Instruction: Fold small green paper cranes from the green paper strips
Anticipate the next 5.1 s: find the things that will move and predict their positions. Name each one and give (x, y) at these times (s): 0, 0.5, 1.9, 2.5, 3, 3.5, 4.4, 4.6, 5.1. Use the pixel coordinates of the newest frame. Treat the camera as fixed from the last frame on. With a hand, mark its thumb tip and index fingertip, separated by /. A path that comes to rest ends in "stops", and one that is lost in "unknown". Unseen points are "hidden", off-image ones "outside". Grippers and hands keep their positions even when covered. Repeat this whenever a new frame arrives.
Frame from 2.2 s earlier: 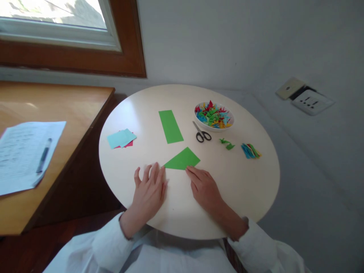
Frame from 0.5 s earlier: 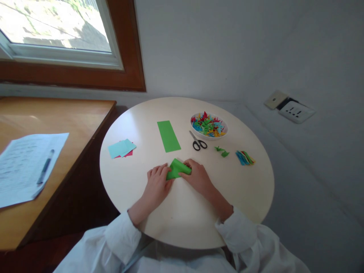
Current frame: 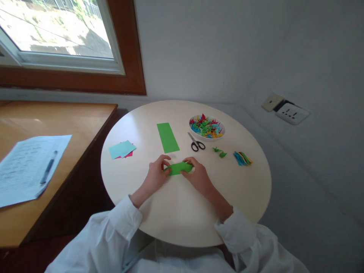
left hand: (168, 169)/(171, 161) (170, 177)/(178, 174) (174, 173)/(172, 177) (173, 173)/(171, 177) (173, 174)/(170, 177) (173, 174)/(171, 176) (172, 173)/(175, 165) (172, 174)/(181, 171) (176, 177)/(181, 177)
right hand: (183, 171)/(183, 163) (188, 177)/(182, 179) (186, 172)/(187, 176) stops

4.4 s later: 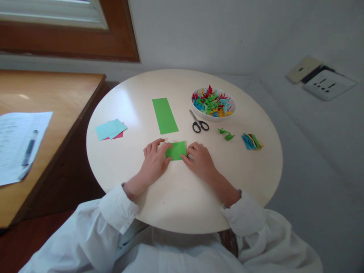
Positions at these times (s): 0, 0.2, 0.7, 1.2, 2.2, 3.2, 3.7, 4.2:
creased green paper sheet: (176, 151) (176, 149) (177, 150) (177, 149) (177, 149) (175, 154) (176, 159) (175, 160)
left hand: (168, 157)/(172, 148) (168, 158)/(179, 155) (172, 161)/(178, 161) (174, 164)/(180, 162) (176, 167)/(177, 162) (167, 173)/(172, 165) (167, 174)/(173, 167) (167, 177)/(171, 167)
right hand: (182, 155)/(186, 159) (183, 156)/(187, 159) (185, 153)/(188, 158) (185, 154)/(188, 158) (189, 166)/(180, 160) (178, 147)/(178, 142) (175, 151)/(175, 154) (174, 152)/(176, 155)

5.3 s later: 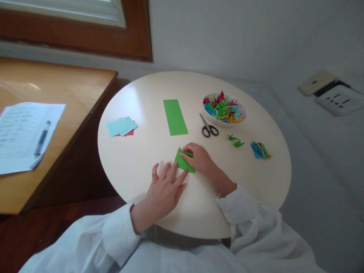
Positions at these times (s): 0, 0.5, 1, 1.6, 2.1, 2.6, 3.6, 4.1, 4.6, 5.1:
creased green paper sheet: (183, 161) (182, 162) (182, 162) (182, 162) (182, 163) (182, 163) (185, 171) (186, 187) stops
left hand: (184, 184)/(187, 171) (183, 186)/(188, 172) (184, 187)/(190, 173) (185, 189)/(191, 175) (188, 190)/(192, 175) (186, 190)/(191, 177) (174, 182)/(179, 173) (179, 194)/(185, 189) (179, 195)/(183, 190) (178, 195)/(184, 192)
right hand: (182, 154)/(184, 156) (182, 154)/(184, 157) (181, 154)/(183, 156) (181, 154)/(183, 156) (181, 153)/(182, 155) (182, 153)/(180, 147) (185, 184)/(181, 177) (185, 194)/(180, 186) stops

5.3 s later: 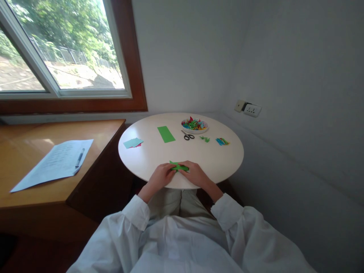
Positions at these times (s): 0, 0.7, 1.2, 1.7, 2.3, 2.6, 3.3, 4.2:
creased green paper sheet: (179, 166) (180, 171) (180, 180) (180, 180) (190, 169) (182, 173) (175, 175) (177, 171)
left hand: (175, 170)/(179, 167) (172, 165)/(174, 170) (178, 168)/(179, 171) (176, 168)/(177, 172) (163, 163)/(164, 166) (175, 165)/(177, 170) (169, 167)/(171, 170) (173, 169)/(170, 152)
right hand: (180, 170)/(176, 165) (185, 164)/(182, 164) (182, 166)/(180, 172) (183, 166)/(181, 169) (197, 158)/(196, 159) (188, 161)/(186, 162) (193, 164)/(190, 165) (181, 163)/(179, 158)

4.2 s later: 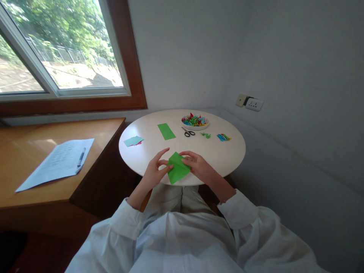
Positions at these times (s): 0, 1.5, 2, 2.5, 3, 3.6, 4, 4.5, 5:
small green paper rectangle: hidden hidden hidden hidden hidden (186, 162) (190, 160) (182, 137) (180, 132)
left hand: (173, 166)/(169, 149) (170, 169)/(177, 167) (172, 168)/(177, 166) (174, 168)/(177, 166) (177, 169)/(178, 162) (177, 169)/(177, 160) (178, 169)/(177, 160) (178, 169)/(177, 162) (177, 189)/(179, 173)
right hand: (182, 161)/(179, 155) (186, 157)/(184, 154) (188, 156)/(183, 153) (188, 156)/(185, 152) (190, 157)/(184, 153) (191, 157)/(186, 152) (195, 156)/(190, 151) (185, 135)/(183, 136) (185, 143)/(184, 144)

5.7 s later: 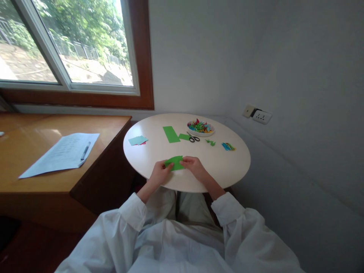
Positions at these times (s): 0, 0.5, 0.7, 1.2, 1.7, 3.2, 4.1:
creased green paper sheet: (175, 163) (172, 163) (171, 161) (171, 156) (171, 124) (180, 100) (182, 100)
black-handled scissors: (193, 137) (193, 137) (193, 137) (192, 138) hidden (191, 108) (191, 108)
left hand: (174, 164)/(173, 169) (171, 161)/(173, 164) (170, 160)/(171, 161) (171, 154)/(170, 155) (172, 121)/(173, 124) (180, 99)/(180, 102) (182, 100)/(182, 102)
right hand: (179, 163)/(178, 162) (185, 155)/(183, 156) (193, 145)/(193, 141) (192, 143)/(194, 141) unknown

